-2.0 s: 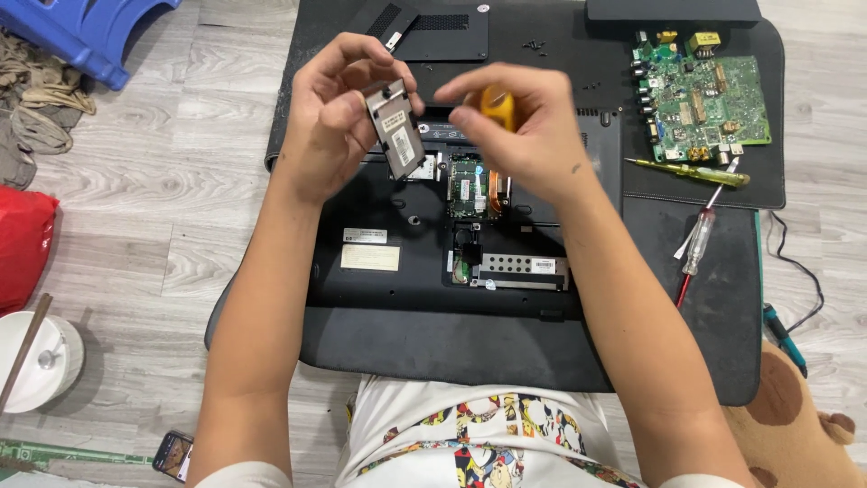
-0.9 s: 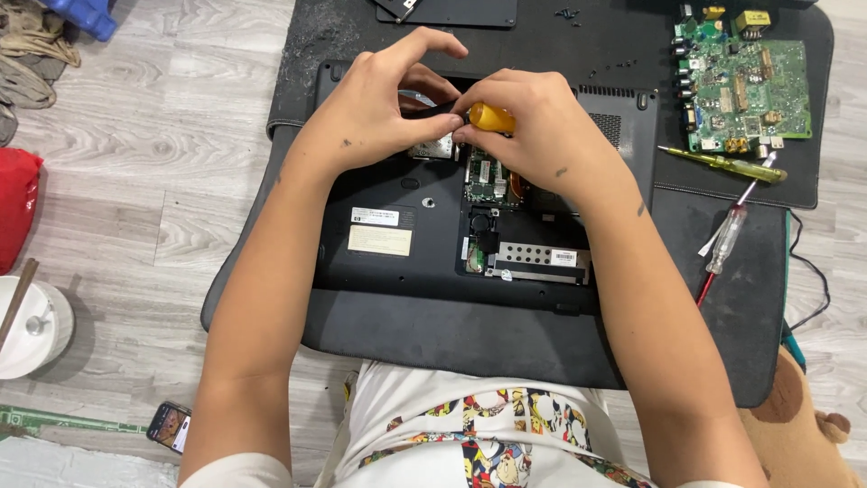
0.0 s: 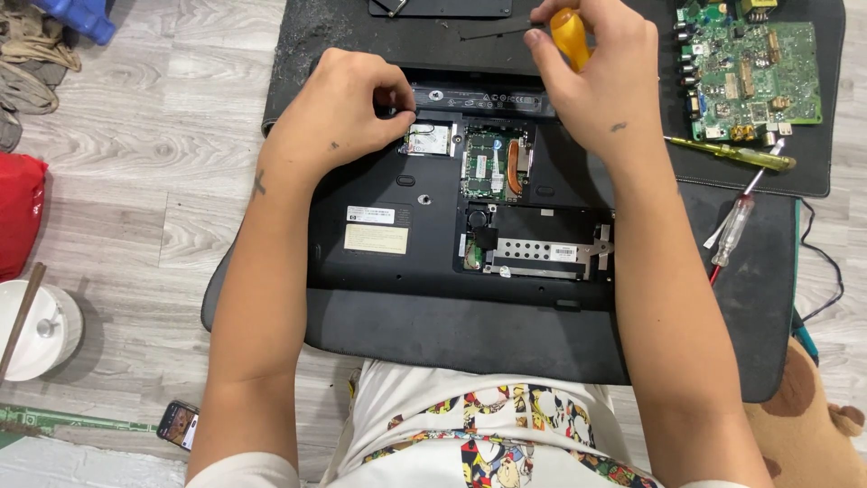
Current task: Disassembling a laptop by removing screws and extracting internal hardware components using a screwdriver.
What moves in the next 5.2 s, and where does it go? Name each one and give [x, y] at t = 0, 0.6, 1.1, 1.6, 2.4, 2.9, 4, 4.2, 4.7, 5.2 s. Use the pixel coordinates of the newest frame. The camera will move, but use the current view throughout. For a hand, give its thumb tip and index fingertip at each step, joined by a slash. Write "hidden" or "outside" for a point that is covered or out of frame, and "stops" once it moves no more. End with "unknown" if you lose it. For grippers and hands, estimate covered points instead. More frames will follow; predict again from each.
yellow-handled screwdriver: [569, 37] [549, 54] [479, 134] [472, 146] [482, 124] [513, 87] [472, 105] [469, 107] [440, 150] [454, 141]
small black laptop cover panel: [496, 33] [476, 83] [431, 138] [423, 140] [413, 119] [450, 81] [400, 108] [398, 111] [377, 143] [399, 127]
left hand: [401, 114]/[405, 104] [402, 115]/[410, 105] [387, 98]/[398, 83] [391, 105]/[399, 93] [118, 395]/[113, 406] [185, 407]/[157, 405] [169, 406]/[153, 404] [156, 411]/[143, 418] [151, 197]/[151, 178] [427, 187]/[381, 124]
right hand: [536, 35]/[539, 14] [517, 67]/[525, 45] [470, 159]/[471, 130] [462, 169]/[447, 139] [468, 131]/[447, 110] [506, 101]/[480, 75] [454, 115]/[434, 93] [454, 120]/[435, 98] [438, 168]/[416, 141] [460, 154]/[435, 127]

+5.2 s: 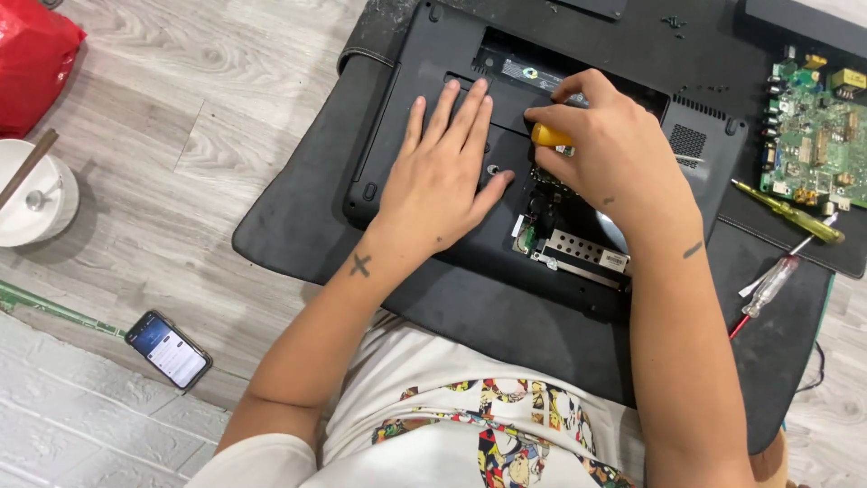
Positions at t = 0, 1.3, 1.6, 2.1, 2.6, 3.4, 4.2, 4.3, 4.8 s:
yellow-handled screwdriver: [550, 134] [618, 44] [642, 5] [617, 9] [621, 24] [606, 16] [617, 19] [597, 40] [586, 23]
small black laptop cover panel: [508, 106] [545, 130] stops
left hand: [507, 173]/[483, 98] [536, 137]/[547, 116] [531, 141]/[549, 111] [533, 140]/[547, 112] [534, 139]/[548, 110] [534, 136]/[554, 103] [547, 154]/[547, 79] [547, 164]/[541, 78] [552, 170]/[538, 81]
right hand: [551, 149]/[536, 116] outside [615, 6]/[600, 10] [586, 19]/outside [556, 47]/outside [559, 44]/outside [595, 28]/[597, 2] [615, 12]/[601, 8] [529, 43]/[580, 10]

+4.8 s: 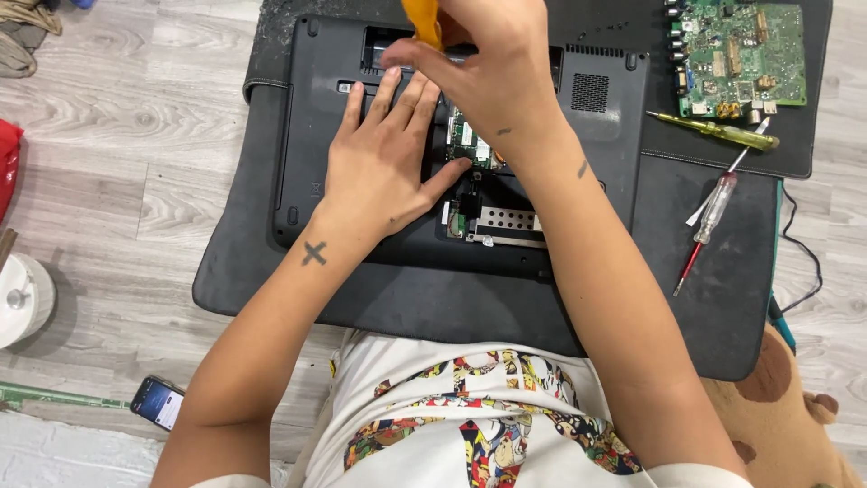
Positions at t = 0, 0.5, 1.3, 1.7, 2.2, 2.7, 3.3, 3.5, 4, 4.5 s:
yellow-handled screwdriver: [423, 18] [440, 0] outside outside [477, 4] [480, 8] [468, 6] [469, 10] [470, 10] [456, 2]
right hand: [380, 48]/[409, 8] [417, 21]/outside [451, 26]/outside outside [460, 17]/outside [440, 16]/outside [463, 35]/outside [438, 36]/outside [423, 45]/outside [460, 28]/outside

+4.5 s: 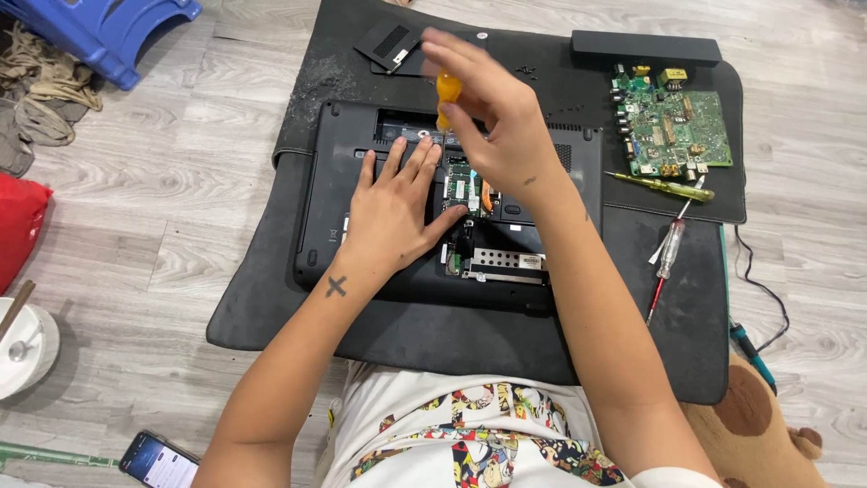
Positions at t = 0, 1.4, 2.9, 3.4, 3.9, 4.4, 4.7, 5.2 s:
yellow-handled screwdriver: [447, 94] [452, 104] [448, 85] [462, 82] [455, 88] [442, 92] [438, 93] [429, 103]
left hand: [464, 208]/[431, 146] [455, 146]/[435, 127] [424, 227]/[417, 162] [435, 133]/[399, 150] [439, 149]/[401, 149] [437, 151]/[405, 148] [425, 126]/[410, 137] [439, 154]/[440, 137]
right hand: [450, 111]/[422, 52] [456, 81]/[442, 48] [436, 91]/[431, 42] [450, 92]/[450, 37] [442, 96]/[441, 55] [416, 112]/[418, 55] [432, 107]/[416, 65] [410, 119]/[408, 86]

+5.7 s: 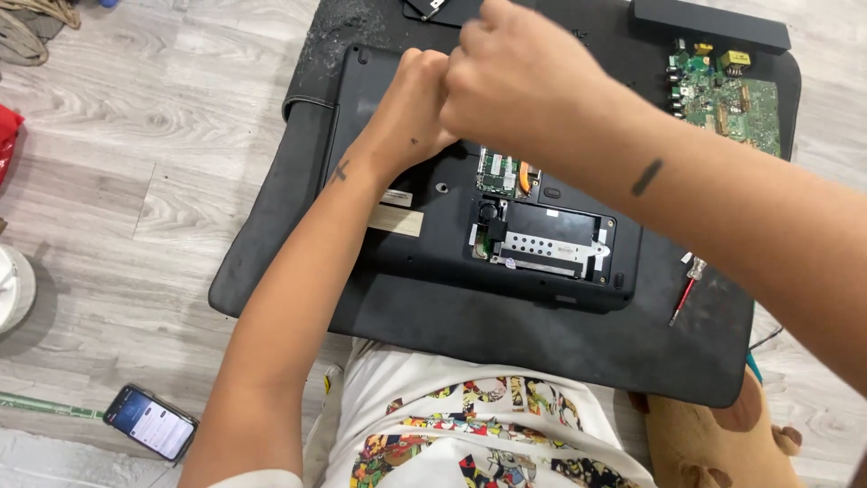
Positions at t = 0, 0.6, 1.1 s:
left hand: [470, 111]/[455, 102] [472, 109]/[451, 106] [419, 56]/[383, 43]
right hand: [487, 91]/[500, 96] [496, 97]/[500, 97] [614, 77]/[647, 91]

